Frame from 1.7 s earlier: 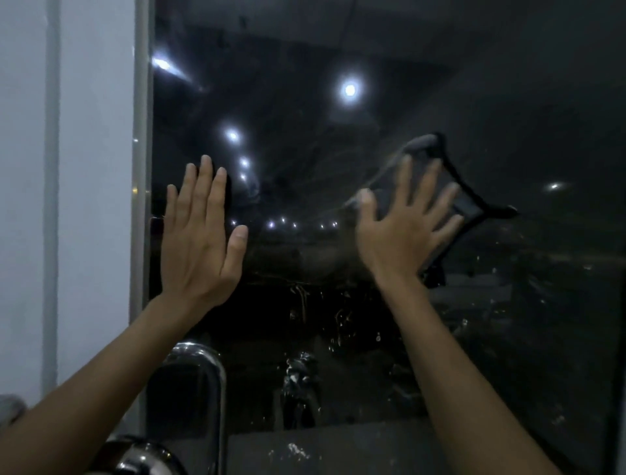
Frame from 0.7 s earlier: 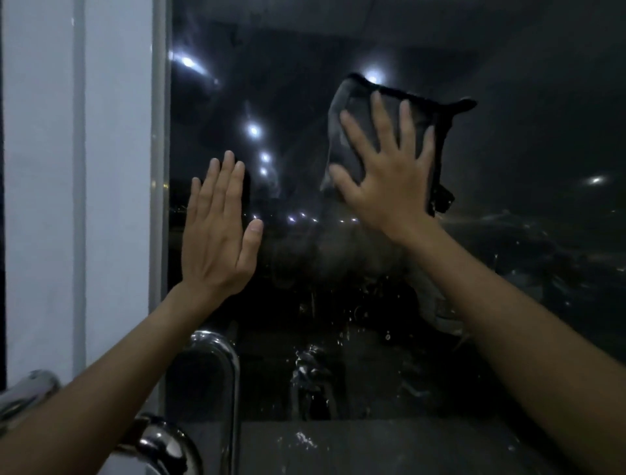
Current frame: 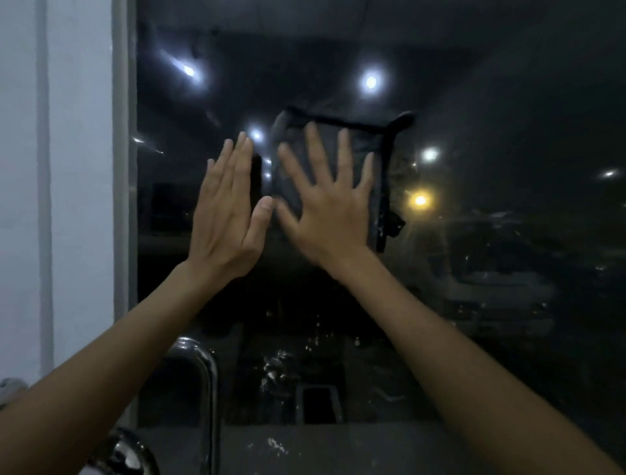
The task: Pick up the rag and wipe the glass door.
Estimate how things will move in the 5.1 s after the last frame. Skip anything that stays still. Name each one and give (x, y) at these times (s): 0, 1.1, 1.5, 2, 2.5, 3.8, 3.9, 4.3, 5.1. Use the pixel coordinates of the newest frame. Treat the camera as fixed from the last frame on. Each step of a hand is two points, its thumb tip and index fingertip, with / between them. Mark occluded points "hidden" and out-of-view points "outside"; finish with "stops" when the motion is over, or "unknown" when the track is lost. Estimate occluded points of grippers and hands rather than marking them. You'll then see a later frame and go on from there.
grey rag with black trim: (330, 178) (447, 215) (508, 183) (580, 183) (625, 180) (566, 215) (602, 187) (551, 175) outside
left hand: (270, 191)/(245, 137) (390, 208)/(365, 158) (424, 213)/(399, 164) (476, 216)/(455, 167) (486, 219)/(470, 168) (467, 187)/(451, 139) (465, 185)/(450, 138) (442, 173)/(427, 127) (489, 168)/(472, 122)
right hand: (274, 196)/(287, 144) (400, 235)/(404, 188) (450, 196)/(465, 151) (521, 184)/(545, 142) (565, 174)/(590, 132) (515, 237)/(519, 191) (548, 197)/(562, 153) (502, 195)/(506, 152) outside

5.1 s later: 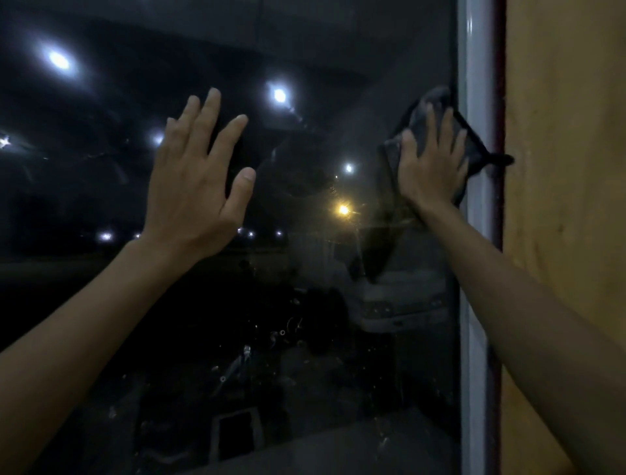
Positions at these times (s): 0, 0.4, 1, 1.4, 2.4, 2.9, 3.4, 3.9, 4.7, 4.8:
grey rag with black trim: (437, 147) (358, 183) (286, 148) (150, 201) outside outside outside outside (94, 370) (151, 304)
left hand: (248, 165)/(235, 112) (199, 175)/(185, 121) (21, 159)/(9, 94) outside outside outside outside outside outside outside
right hand: (408, 132)/(434, 104) (321, 200)/(322, 155) (238, 159)/(246, 112) (97, 234)/(86, 177) outside outside outside outside (42, 398)/(34, 330) (91, 314)/(106, 254)

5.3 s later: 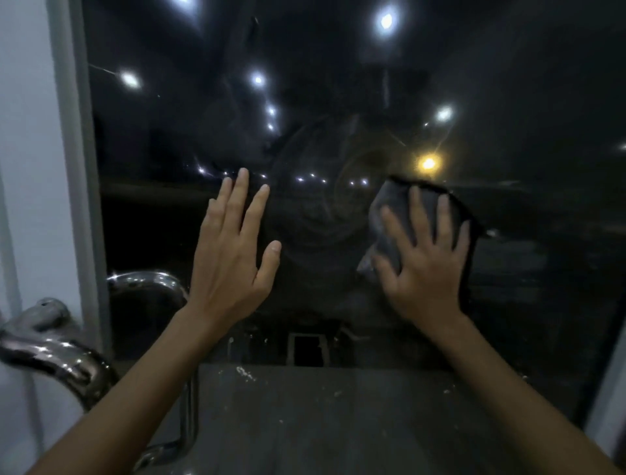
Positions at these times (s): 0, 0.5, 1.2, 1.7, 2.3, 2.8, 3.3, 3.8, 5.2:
grey rag with black trim: (421, 240) (443, 265) (580, 207) (623, 243) (614, 241) (625, 309) (596, 349) (565, 361) (429, 373)
left hand: (277, 239)/(260, 185) (344, 259)/(330, 208) (407, 259)/(390, 208) (449, 264)/(437, 212) (473, 277)/(461, 226) (480, 305)/(469, 257) (467, 343)/(456, 296) (444, 359)/(432, 311) (328, 361)/(316, 317)
right hand: (374, 246)/(385, 202) (397, 275)/(405, 231) (520, 199)/(555, 162) (574, 236)/(605, 200) (572, 231)/(604, 198) (589, 288)/(617, 262) (556, 331)/(585, 306) (524, 342)/(549, 316) (389, 370)/(392, 335)

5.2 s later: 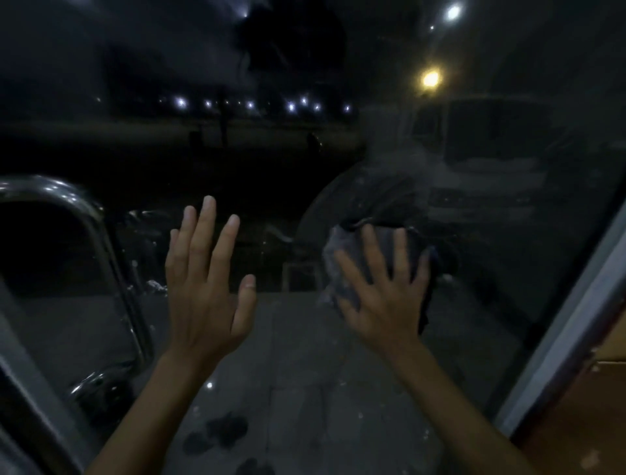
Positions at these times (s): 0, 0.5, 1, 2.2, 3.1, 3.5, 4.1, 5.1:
grey rag with black trim: (379, 274) (336, 262) (290, 265) (171, 197) (98, 236) (144, 319) (184, 320) (198, 328)
left hand: (249, 265)/(227, 212) (190, 275)/(164, 220) (124, 290)/(91, 232) outside outside outside (3, 346)/outside (14, 358)/outside
right hand: (335, 275)/(337, 235) (293, 265)/(292, 224) (247, 267)/(244, 227) (112, 205)/(117, 148) (63, 261)/(31, 215) (111, 335)/(80, 306) (145, 339)/(125, 304) (168, 347)/(139, 315)

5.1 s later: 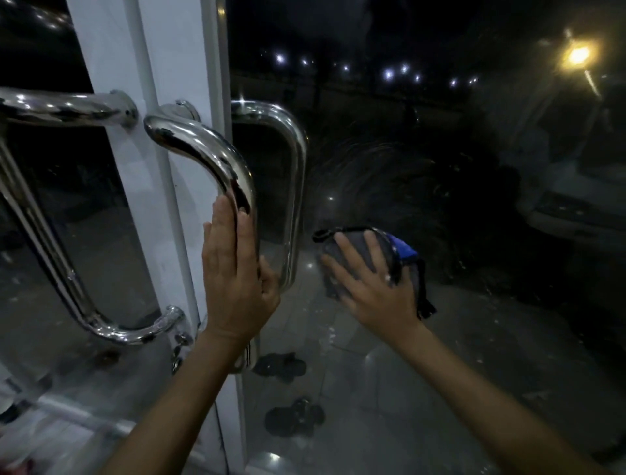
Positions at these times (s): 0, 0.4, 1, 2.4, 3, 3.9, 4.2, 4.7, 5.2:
grey rag with black trim: (372, 270) (391, 237) (371, 266) (454, 259) (476, 293) outside outside (611, 277) outside
left hand: (256, 252)/(239, 208) (256, 254)/(239, 208) (255, 265)/(232, 215) (333, 311)/(331, 258) (406, 298)/(409, 252) (481, 317)/(492, 272) (505, 313)/(522, 266) (474, 281)/(485, 230) (466, 290)/(471, 240)
right hand: (340, 280)/(326, 245) (345, 239)/(351, 196) (337, 270)/(336, 236) (394, 238)/(438, 205) (418, 286)/(447, 250) (596, 327)/outside outside (544, 258)/(603, 222) outside

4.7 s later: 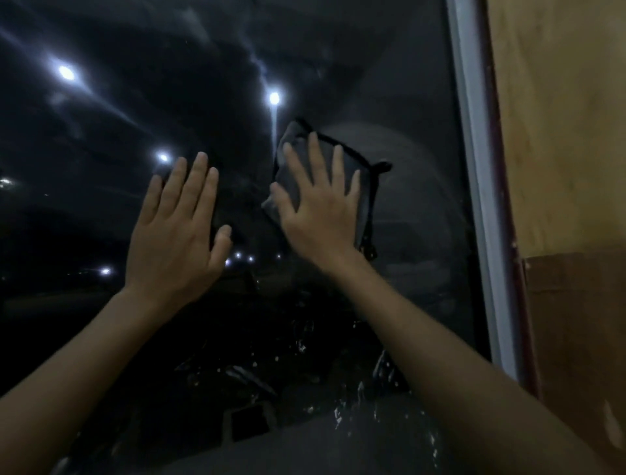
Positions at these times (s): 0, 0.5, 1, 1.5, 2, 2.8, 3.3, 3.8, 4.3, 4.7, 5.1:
grey rag with black trim: (323, 186) (419, 191) (369, 225) (372, 128) (346, 194) (218, 155) (186, 209) (48, 364) (30, 340) (37, 330) (56, 447)
left hand: (226, 225)/(208, 169) (224, 240)/(202, 183) (217, 238)/(196, 182) (219, 236)/(199, 179) (101, 237)/(67, 169) (47, 258)/(3, 188) outside outside outside outside outside
right hand: (273, 187)/(288, 145) (389, 169)/(409, 142) (328, 236)/(336, 194) (334, 109)/(355, 82) (302, 194)/(311, 154) (147, 156)/(169, 103) (117, 236)/(118, 179) outside outside outside outside

